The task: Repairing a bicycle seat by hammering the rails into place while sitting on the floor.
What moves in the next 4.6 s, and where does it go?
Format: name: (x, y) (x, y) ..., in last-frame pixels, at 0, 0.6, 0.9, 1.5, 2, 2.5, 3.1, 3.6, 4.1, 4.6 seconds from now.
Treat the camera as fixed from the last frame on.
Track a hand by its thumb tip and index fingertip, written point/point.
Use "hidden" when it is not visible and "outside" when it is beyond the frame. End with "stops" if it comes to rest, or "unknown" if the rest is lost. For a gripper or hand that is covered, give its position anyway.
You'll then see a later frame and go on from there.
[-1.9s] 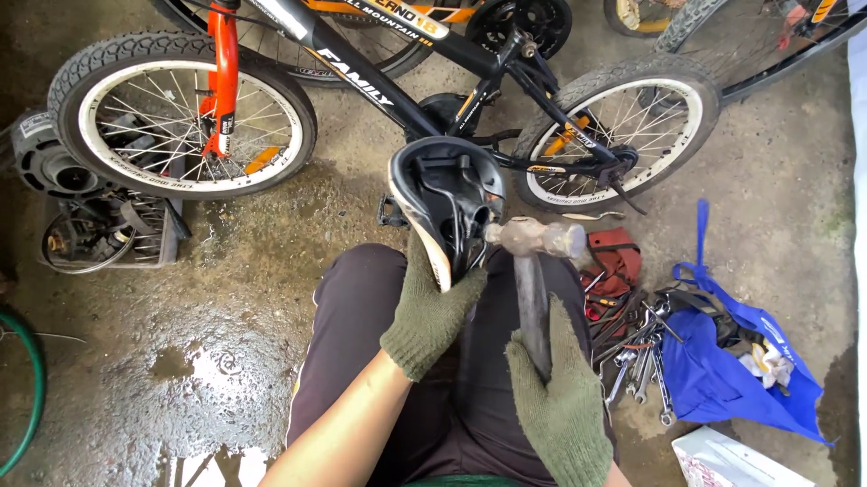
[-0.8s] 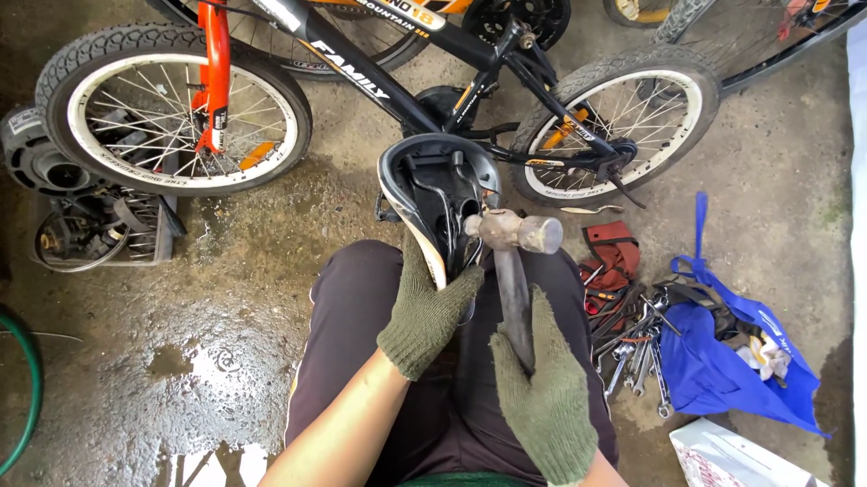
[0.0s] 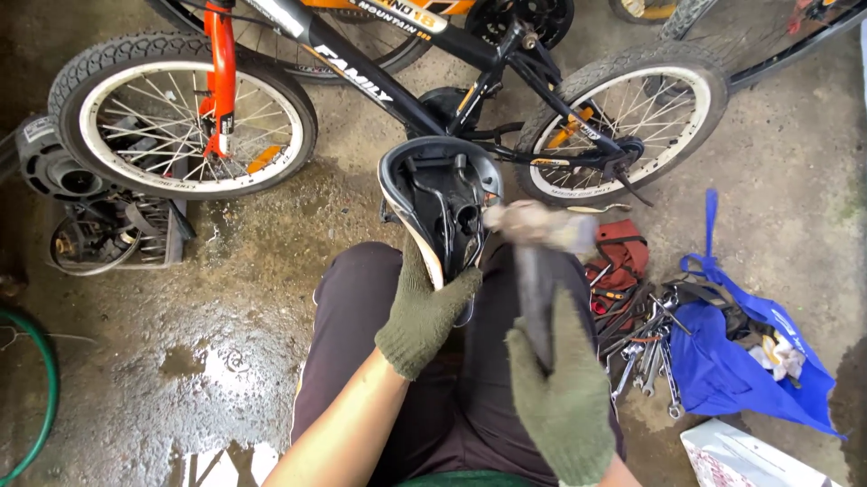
black and white bicycle saddle: (442, 206) (527, 283) (533, 283) (534, 248) (535, 262) (529, 272) (531, 270) (532, 279) (534, 299) (510, 292)
ball-peen hammer: (534, 281) (629, 289) (613, 330) hidden hidden hidden hidden hidden hidden hidden
left hand: (471, 282)/(435, 210) (484, 342)/(504, 307) (479, 333)/(509, 301) (531, 326)/(515, 243) (529, 352)/(511, 259) (522, 366)/(512, 269) (519, 364)/(507, 267) (516, 379)/(506, 274) (499, 374)/(508, 292) (482, 354)/(501, 315)
right hand: (518, 344)/(561, 297) (624, 304)/(628, 314) (603, 319)/(612, 322) (579, 299)/(608, 249) (566, 318)/(565, 262) (565, 325)/(555, 276) (550, 340)/(553, 267) (545, 350)/(561, 290) (567, 356)/(591, 307) (558, 351)/(591, 282)

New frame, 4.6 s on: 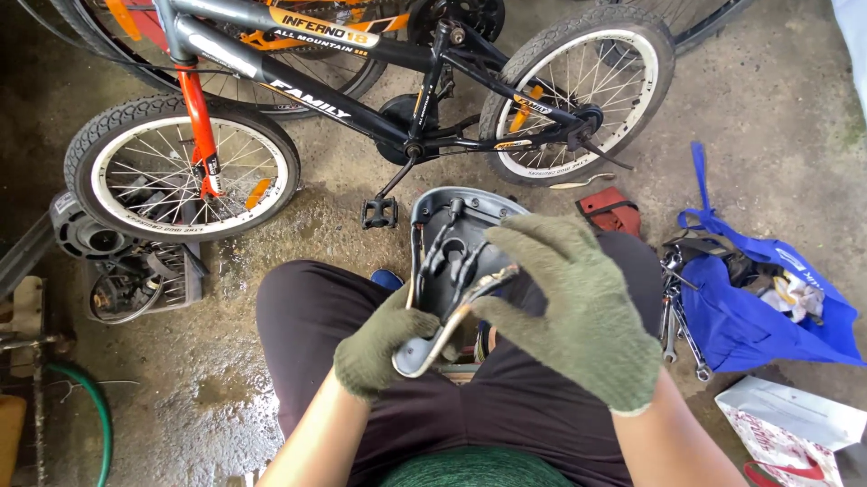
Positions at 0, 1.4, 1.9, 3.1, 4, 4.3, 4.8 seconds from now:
black and white bicycle saddle: (455, 268) (460, 208) (465, 200) (476, 235) (470, 228) (479, 234) (479, 237)
black seat clamp bolt: hidden hidden (590, 213) (556, 269) (552, 266) (540, 276) (525, 286)
left hand: (432, 330)/(454, 292) (438, 239)/(445, 230) (449, 239)/(453, 224) (488, 315)/(468, 246) (487, 307)/(440, 243) (484, 306)/(454, 235) (483, 306)/(459, 242)
right hand: (475, 307)/(490, 235) (510, 238)/(510, 237) (584, 225)/(594, 206) (550, 278)/(582, 238) (548, 269)/(565, 238) (538, 282)/(565, 255) (520, 288)/(539, 286)

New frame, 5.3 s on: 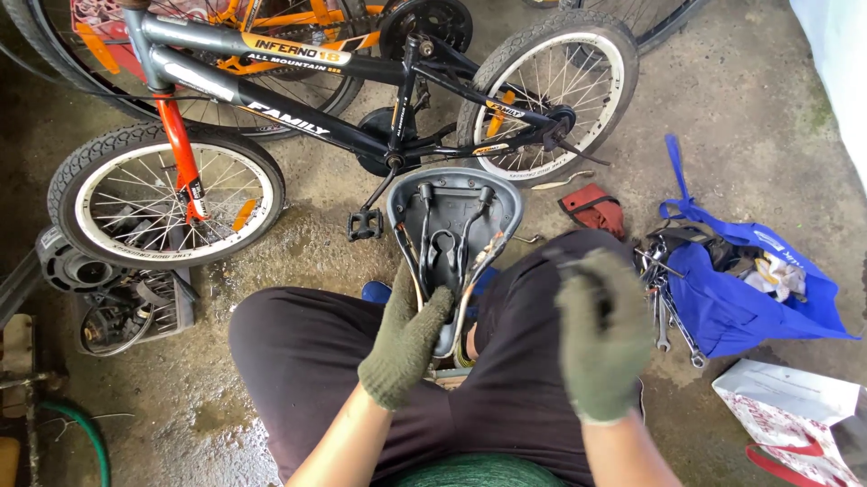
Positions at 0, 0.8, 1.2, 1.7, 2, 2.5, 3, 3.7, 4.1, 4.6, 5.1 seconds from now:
black and white bicycle saddle: (450, 241) (452, 219) (477, 203) (473, 205) (459, 199) (426, 250) (403, 304) (392, 335) (366, 317) (377, 309) (365, 313)
ball-peen hammer: hidden hidden hidden (602, 348) (645, 334) (636, 351) (557, 326) (462, 262) (479, 271) (514, 314) (532, 299)
black seat clamp bolt: (570, 264) (559, 288) hidden hidden hidden hidden hidden hidden hidden hidden hidden
left hand: (445, 298)/(437, 254) (451, 277)/(442, 222) (472, 260)/(457, 203) (495, 258)/(464, 217) (461, 268)/(437, 193) (425, 340)/(403, 249) (375, 389)/(376, 284) (333, 328)/(360, 277) (328, 253)/(335, 239) (377, 266)/(378, 240) (357, 277)/(372, 245)
right hand: (573, 287)/(588, 260) (550, 288)/(557, 281) (582, 310)/(592, 289) (595, 351)/(598, 364) (633, 347)/(643, 358) (632, 387)/(635, 349) (526, 363)/(563, 335) (447, 304)/(456, 264) (445, 302)/(473, 281) (511, 351)/(499, 290) (524, 334)/(513, 270)

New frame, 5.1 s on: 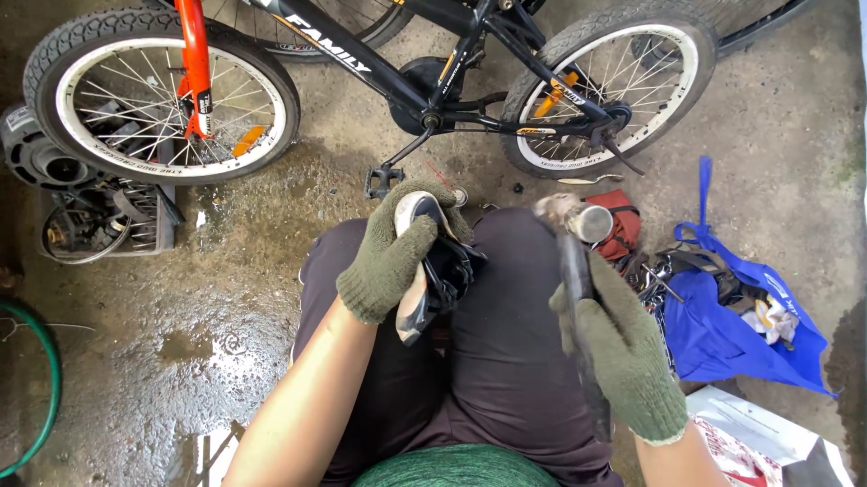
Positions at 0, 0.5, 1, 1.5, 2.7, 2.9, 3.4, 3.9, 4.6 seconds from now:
ball-peen hammer: (578, 281) (568, 314) (559, 321) (535, 326) (529, 323) (527, 322) (534, 321) (536, 357) (524, 342)
left hand: (433, 230)/(450, 199) (422, 220)/(456, 198) (449, 238)/(468, 201) (456, 250)/(476, 208) (455, 241)/(479, 209) (455, 237)/(477, 205) (449, 234)/(474, 200) (439, 218)/(466, 189) (442, 220)/(469, 193)
right hand: (585, 315)/(580, 251) (564, 345)/(574, 281) (576, 370)/(557, 296) (558, 370)/(521, 316) (538, 355)/(506, 332) (538, 365)/(508, 338) (561, 380)/(531, 302) (545, 401)/(532, 333) (534, 378)/(516, 313)

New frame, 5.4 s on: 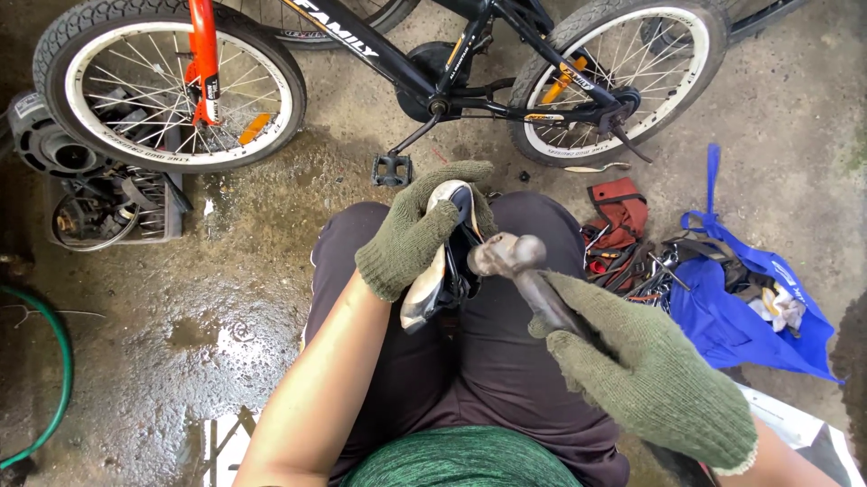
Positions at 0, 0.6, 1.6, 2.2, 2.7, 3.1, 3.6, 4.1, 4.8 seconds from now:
ball-peen hammer: (550, 306) (549, 312) (558, 306) (558, 296) (547, 299) (545, 298) (554, 279) (566, 292) (551, 287)
left hand: (463, 206)/(484, 171) (464, 205)/(485, 170) (464, 203)/(484, 169) (471, 217)/(490, 174) (472, 224)/(489, 174) (470, 224)/(488, 174) (468, 212)/(485, 172) (420, 154)/(439, 129) (428, 168)/(454, 153)
right hand: (561, 350)/(540, 283) (567, 358)/(539, 293) (573, 346)/(551, 279) (575, 325)/(542, 280) (562, 326)/(531, 297) (558, 326)/(528, 285) (564, 312)/(545, 299) (575, 341)/(553, 264) (561, 337)/(538, 255)

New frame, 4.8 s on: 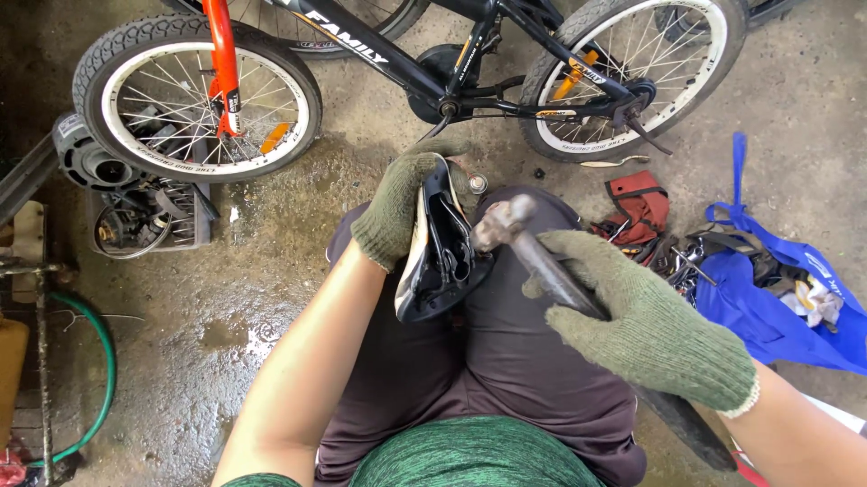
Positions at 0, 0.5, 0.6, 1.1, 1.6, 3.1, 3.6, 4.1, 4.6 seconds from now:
ball-peen hammer: (555, 277) (526, 272) (520, 273) (521, 275) (526, 273) (537, 284) (536, 301) (532, 324) (515, 303)
left hand: (435, 166)/(460, 151) (443, 174)/(463, 153) (443, 179)/(466, 157) (445, 180)/(468, 154) (445, 182)/(471, 147) (453, 186)/(477, 151) (446, 186)/(470, 147) (428, 169)/(455, 131) (430, 168)/(458, 132)
right hand: (566, 326)/(542, 246) (524, 294)/(506, 250) (535, 306)/(499, 261) (533, 311)/(497, 267) (546, 314)/(505, 263) (547, 319)/(516, 282) (561, 344)/(528, 280) (543, 366)/(527, 289) (524, 338)/(506, 273)

